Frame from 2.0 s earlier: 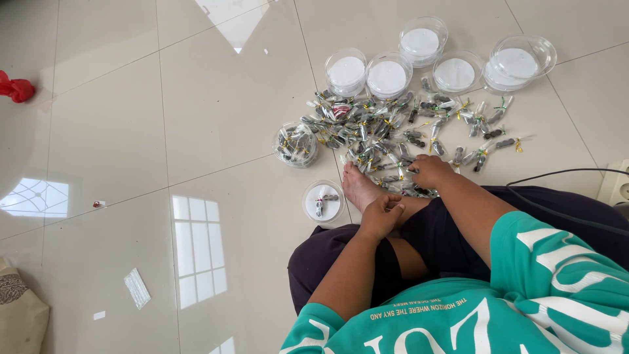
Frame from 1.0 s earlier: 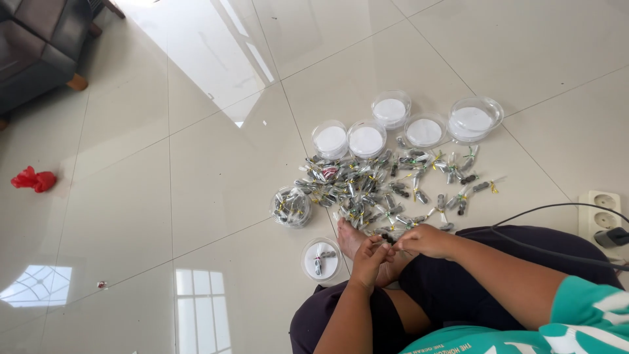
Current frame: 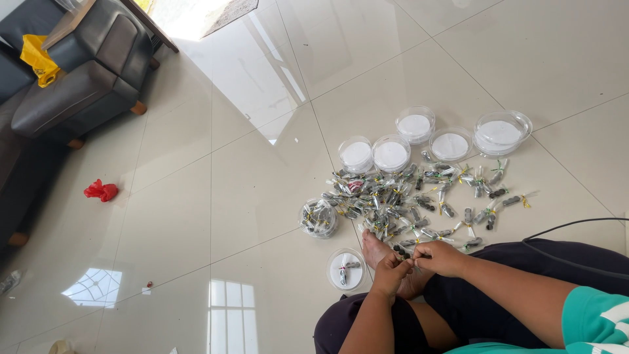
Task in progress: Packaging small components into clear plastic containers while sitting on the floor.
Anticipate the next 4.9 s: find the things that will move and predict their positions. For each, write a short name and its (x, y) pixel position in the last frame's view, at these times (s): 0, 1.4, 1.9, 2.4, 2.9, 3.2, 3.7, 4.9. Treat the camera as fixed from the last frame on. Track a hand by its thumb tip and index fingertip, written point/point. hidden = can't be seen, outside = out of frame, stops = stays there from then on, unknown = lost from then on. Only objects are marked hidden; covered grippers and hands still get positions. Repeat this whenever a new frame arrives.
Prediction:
right hand: (419, 263)/(419, 265) (418, 266)/(418, 262) (419, 264)/(422, 259) (423, 264)/(399, 255) (415, 263)/(410, 261) (414, 260)/(407, 251) (417, 259)/(418, 258) (417, 259)/(421, 261)

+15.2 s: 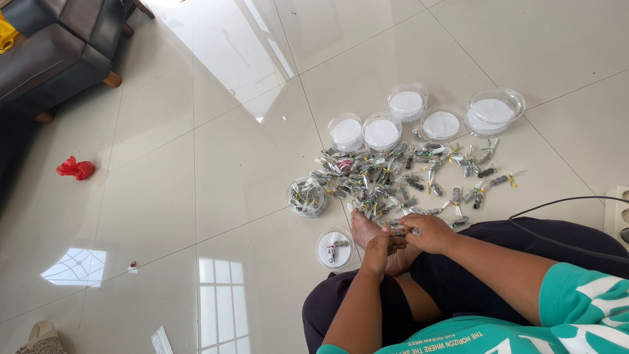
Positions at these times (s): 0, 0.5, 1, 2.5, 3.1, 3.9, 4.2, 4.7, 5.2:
small dark item in clear wrapper with twist tie: (398, 230) (402, 240) (402, 238) (397, 229) (341, 234) (338, 242) stops
left hand: (384, 226)/(403, 230) (397, 234)/(399, 227) (381, 226)/(390, 234) (404, 244)/(401, 244) (349, 233)/(349, 231) (353, 227)/(346, 224) (364, 226)/(359, 220) (377, 230)/(374, 224) (379, 226)/(376, 220)
right hand: (409, 235)/(413, 236) (407, 235)/(409, 237) (408, 235)/(410, 236) (406, 234)/(410, 236) (402, 234)/(401, 229) (408, 233)/(408, 227) (414, 226)/(407, 209) (413, 208)/(415, 208) (414, 208)/(410, 203)

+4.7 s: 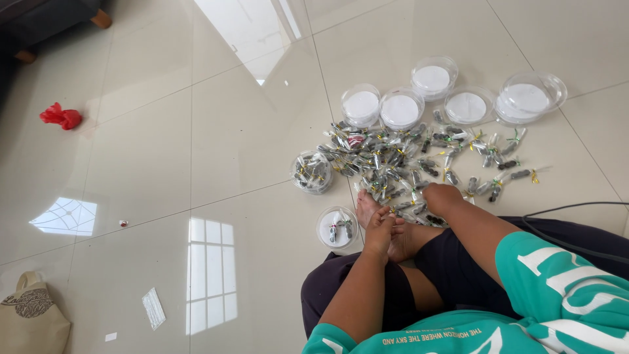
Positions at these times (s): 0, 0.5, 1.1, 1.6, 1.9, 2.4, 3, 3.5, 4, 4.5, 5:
right hand: (428, 196)/(430, 196) (430, 196)/(426, 191) (426, 203)/(418, 195) (423, 190)/(422, 177) (431, 177)/(431, 166) (424, 213)/(417, 210) (420, 212)/(409, 208) (418, 211)/(400, 206) (421, 208)/(410, 202) (423, 212)/(414, 202) (409, 209)/(403, 203)

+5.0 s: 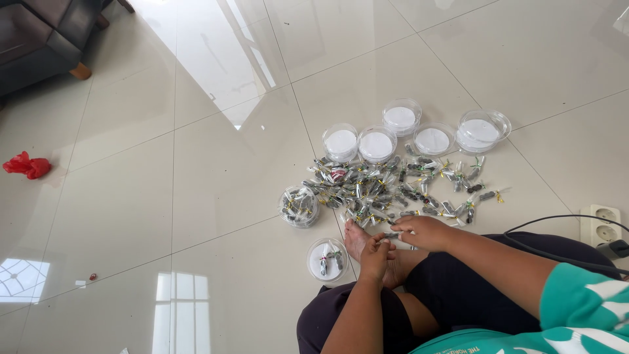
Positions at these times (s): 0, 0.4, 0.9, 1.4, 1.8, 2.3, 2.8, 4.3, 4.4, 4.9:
small dark item in clear wrapper with twist tie: (390, 236) (400, 242) (402, 245) (403, 249) (405, 251) (408, 246) (405, 245) (398, 244) stops
left hand: (387, 241)/(384, 236) (391, 245)/(392, 242) (392, 247)/(394, 247) (397, 242)/(401, 247) (397, 245)/(403, 247) (399, 245)/(402, 246) (399, 248)/(398, 245) (396, 246)/(395, 246) stops
right hand: (400, 235)/(393, 230) (405, 256)/(399, 256) (405, 247)/(399, 238) (402, 251)/(396, 242) (402, 249)/(397, 242) (404, 248)/(408, 245) (405, 247)/(408, 246) (401, 248)/(400, 248) stops

